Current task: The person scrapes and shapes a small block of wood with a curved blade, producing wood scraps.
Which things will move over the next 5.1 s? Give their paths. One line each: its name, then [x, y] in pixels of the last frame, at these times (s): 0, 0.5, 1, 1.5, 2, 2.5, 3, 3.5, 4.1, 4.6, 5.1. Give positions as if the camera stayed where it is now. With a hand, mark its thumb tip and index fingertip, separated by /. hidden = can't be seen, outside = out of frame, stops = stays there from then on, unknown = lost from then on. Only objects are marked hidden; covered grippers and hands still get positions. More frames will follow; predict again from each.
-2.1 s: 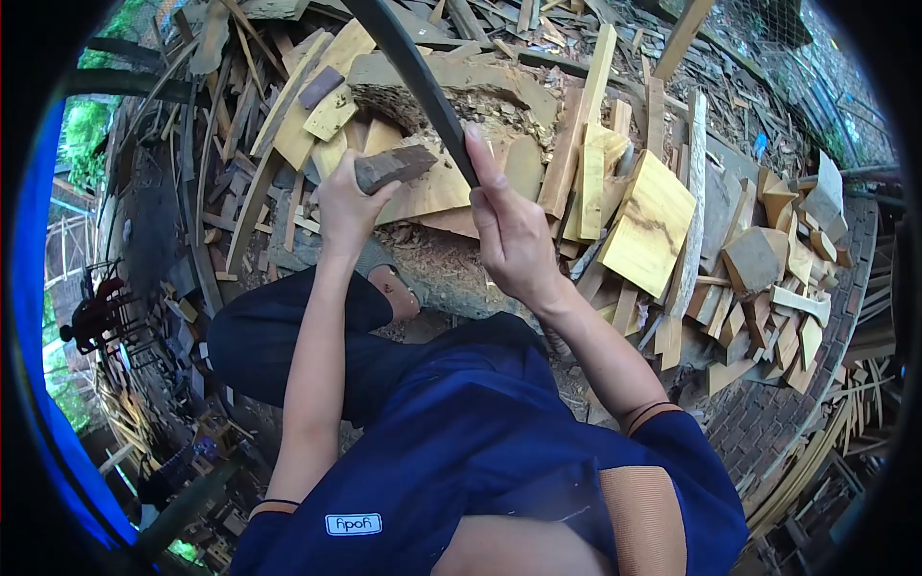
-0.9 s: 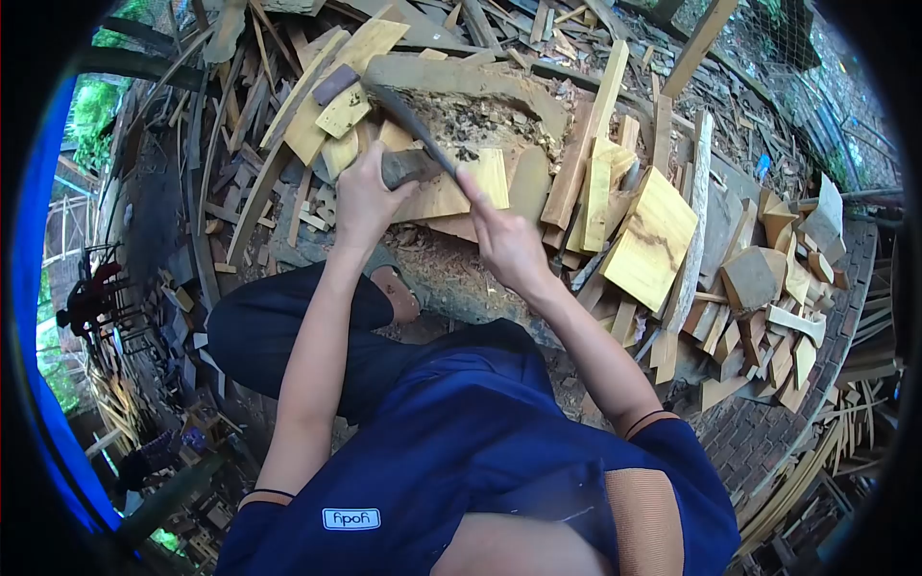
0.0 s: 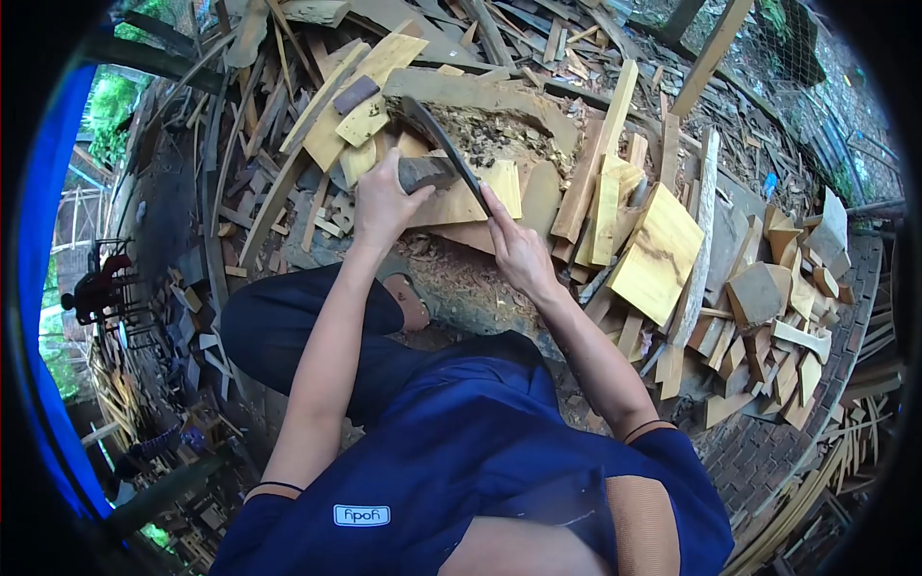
dark brown wood block: [425, 174] [440, 164] [433, 161] [407, 199] [400, 200] [412, 195] stops
curved blade with long handle: [452, 154] [457, 153] [458, 159] [460, 162] [450, 164] [442, 159] [437, 153] [431, 157] [430, 151] [443, 155] [441, 162]
left hand: [430, 186]/[403, 163] [447, 182]/[426, 155] [447, 179]/[422, 152] [407, 218]/[384, 194] [398, 225]/[381, 196] [414, 216]/[399, 183] [414, 210]/[402, 177] [412, 204]/[398, 174] [413, 209]/[397, 179] [408, 208]/[393, 182] [406, 211]/[392, 181]
right hand: [492, 221]/[487, 181] [497, 223]/[492, 186] [497, 233]/[495, 196] [498, 240]/[497, 203] [497, 241]/[492, 204] [487, 224]/[479, 183] [489, 222]/[477, 184] [486, 220]/[473, 183] [490, 216]/[471, 179] [499, 220]/[486, 183] [495, 219]/[479, 185]

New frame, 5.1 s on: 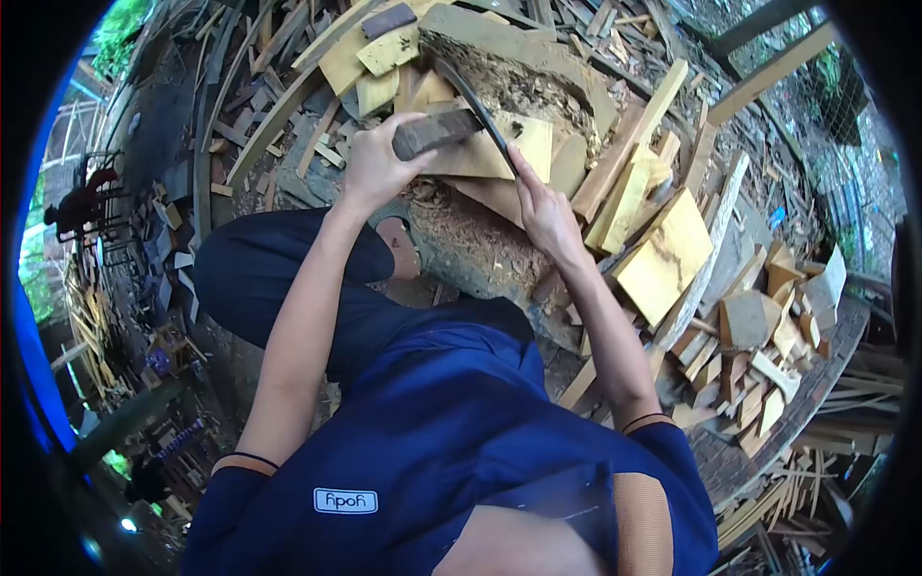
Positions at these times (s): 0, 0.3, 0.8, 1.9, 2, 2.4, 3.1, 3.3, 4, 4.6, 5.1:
curved blade with long handle: [477, 108] [549, 77] [541, 74] [529, 70] [468, 93] [557, 82] [471, 110] [478, 92] [515, 64] [516, 75] [511, 79]
left hand: [429, 154]/[421, 118] [434, 151]/[426, 116] [431, 152]/[424, 115] [433, 155]/[423, 120] [432, 152]/[423, 117] [437, 148]/[427, 116] [453, 145]/[441, 105] [437, 151]/[428, 116] [429, 154]/[422, 118] stops
right hand: [522, 181]/[513, 143] [546, 150]/[566, 85] [547, 141]/[557, 74] [539, 146]/[551, 84] [512, 175]/[507, 135] [540, 154]/[563, 93] [511, 190]/[508, 149] [514, 175]/[514, 127] [524, 149]/[527, 82] [521, 157]/[528, 96] [519, 157]/[535, 95]

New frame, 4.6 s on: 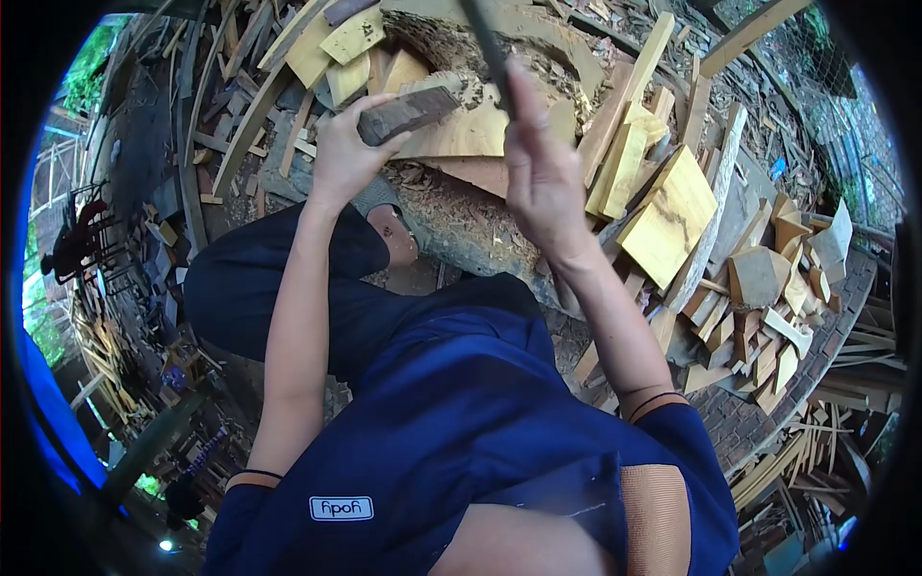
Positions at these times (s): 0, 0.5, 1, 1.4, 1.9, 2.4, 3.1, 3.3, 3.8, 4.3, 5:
dark brown wood block: [406, 114] [405, 114] [414, 109] [408, 109] [393, 112] [384, 129] [437, 163] [436, 162] [414, 143] [423, 124] [421, 110]
curved blade with long handle: [487, 43] [481, 49] [512, 50] [458, 49] [464, 98] [471, 100] [475, 99] [473, 99] [474, 97] [471, 94] [455, 84]
left hand: [407, 136]/[392, 101] [406, 137]/[391, 101] [416, 128]/[405, 92] [410, 127]/[397, 95] [391, 133]/[377, 98] [378, 145]/[367, 121] [428, 225]/[425, 159] [427, 228]/[424, 159] [402, 152]/[402, 137] [417, 146]/[391, 115] [424, 112]/[391, 102]
right hand: [504, 133]/[503, 66] [501, 133]/[510, 63] [521, 126]/[531, 48] [510, 148]/[503, 93] [508, 168]/[500, 134] [509, 166]/[502, 136] [512, 164]/[507, 136] [512, 164]/[506, 136] [511, 165]/[507, 135] [508, 162]/[510, 122] [496, 164]/[505, 157]

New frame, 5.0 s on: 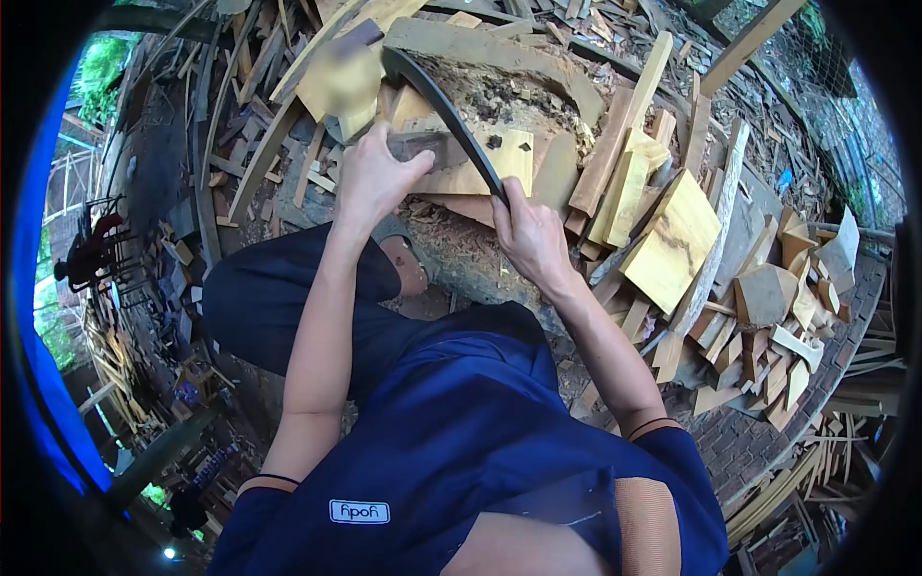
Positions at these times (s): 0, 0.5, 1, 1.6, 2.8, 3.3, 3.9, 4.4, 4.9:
dark brown wood block: [424, 150] [437, 148] [441, 144] [433, 145] [434, 151] [429, 145] [426, 146] [439, 138] [440, 136]
curved blade with long handle: [455, 124] [461, 127] [466, 125] [474, 125] [482, 86] [460, 123] [470, 109] [475, 130] [478, 142]
left hand: [426, 153]/[396, 142] [446, 154]/[409, 137] [450, 149]/[412, 130] [428, 146]/[390, 134] [439, 151]/[404, 134] [436, 139]/[397, 131] [435, 143]/[398, 136] [448, 144]/[413, 119] [451, 142]/[410, 121]
right hand: [496, 201]/[505, 194] [505, 200]/[513, 191] [506, 202]/[515, 195] [512, 204]/[522, 198] [512, 183]/[526, 180] [497, 194]/[506, 187] [503, 186]/[516, 182] [509, 194]/[521, 192] [510, 210]/[520, 203]

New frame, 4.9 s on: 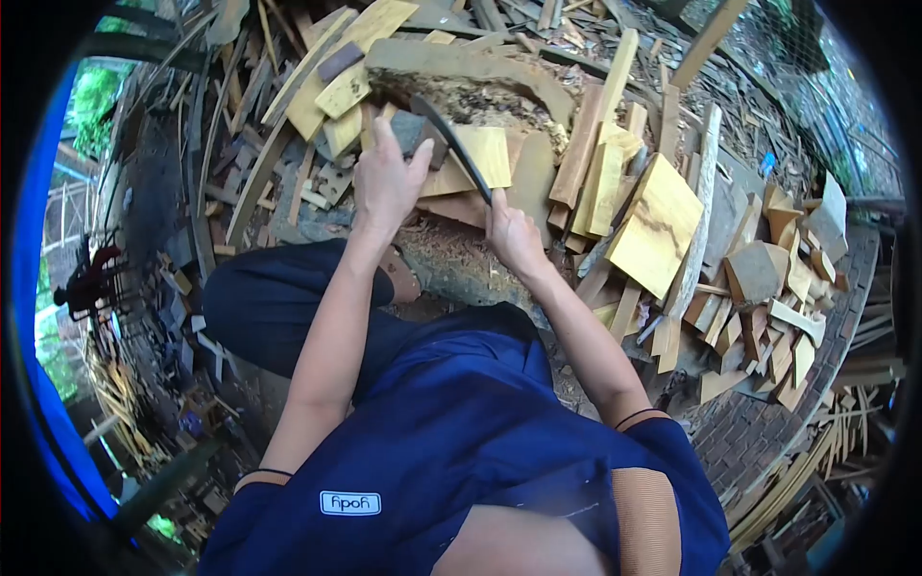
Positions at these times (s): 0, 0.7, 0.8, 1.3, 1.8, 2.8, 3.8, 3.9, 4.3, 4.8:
dark brown wood block: [418, 138] [410, 140] [411, 139] [408, 140] [418, 146] [417, 152] [424, 153] [415, 157] [425, 152] [425, 152]
curved blade with long handle: [455, 145] [452, 140] [448, 141] [449, 147] [467, 142] [453, 139] [441, 116] [464, 150] [447, 96] [458, 75]
left hand: [428, 143]/[390, 127] [414, 145]/[377, 136] [418, 149]/[380, 137] [415, 150]/[376, 142] [425, 148]/[391, 115] [428, 158]/[387, 130] [432, 162]/[394, 133] [426, 164]/[388, 134] [435, 165]/[399, 135] [434, 160]/[402, 130]
right hand: [491, 207]/[500, 199] [473, 187]/[483, 185] [476, 197]/[486, 192] [475, 207]/[484, 203] [493, 199]/[504, 197] [488, 201]/[500, 199] [477, 180]/[487, 176] [492, 196]/[503, 192] [482, 173]/[494, 170] [485, 156]/[499, 151]

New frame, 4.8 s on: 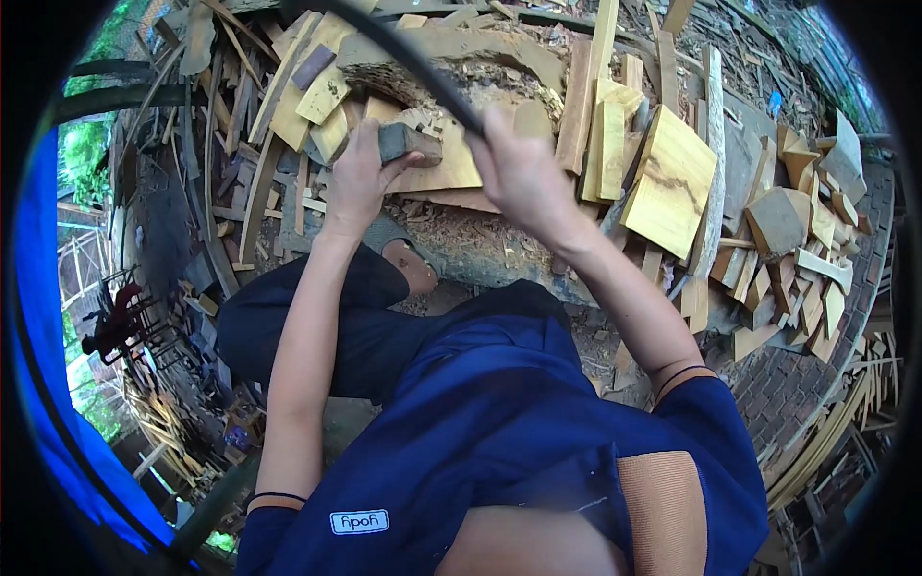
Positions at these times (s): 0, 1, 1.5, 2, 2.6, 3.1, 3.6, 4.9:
dark brown wood block: [408, 145] [351, 161] [364, 156] [389, 156] [413, 176] [359, 218] [350, 228] [372, 228]
curved blade with long handle: [415, 63] [436, 113] [546, 183] [353, 147] stops
left hand: [418, 152]/[379, 128] [288, 179]/[321, 164] [320, 183]/[355, 170] [346, 179]/[377, 169] [361, 205]/[390, 193] [347, 261]/[334, 225] [339, 270]/[332, 229] [327, 264]/[346, 255]
right hand: [467, 141]/[481, 133] [484, 158]/[500, 170] [438, 140]/[443, 127] [407, 113]/[391, 88] [466, 111]/[441, 97] [409, 163]/[383, 142] [391, 183]/[377, 153] [442, 148]/[429, 145]

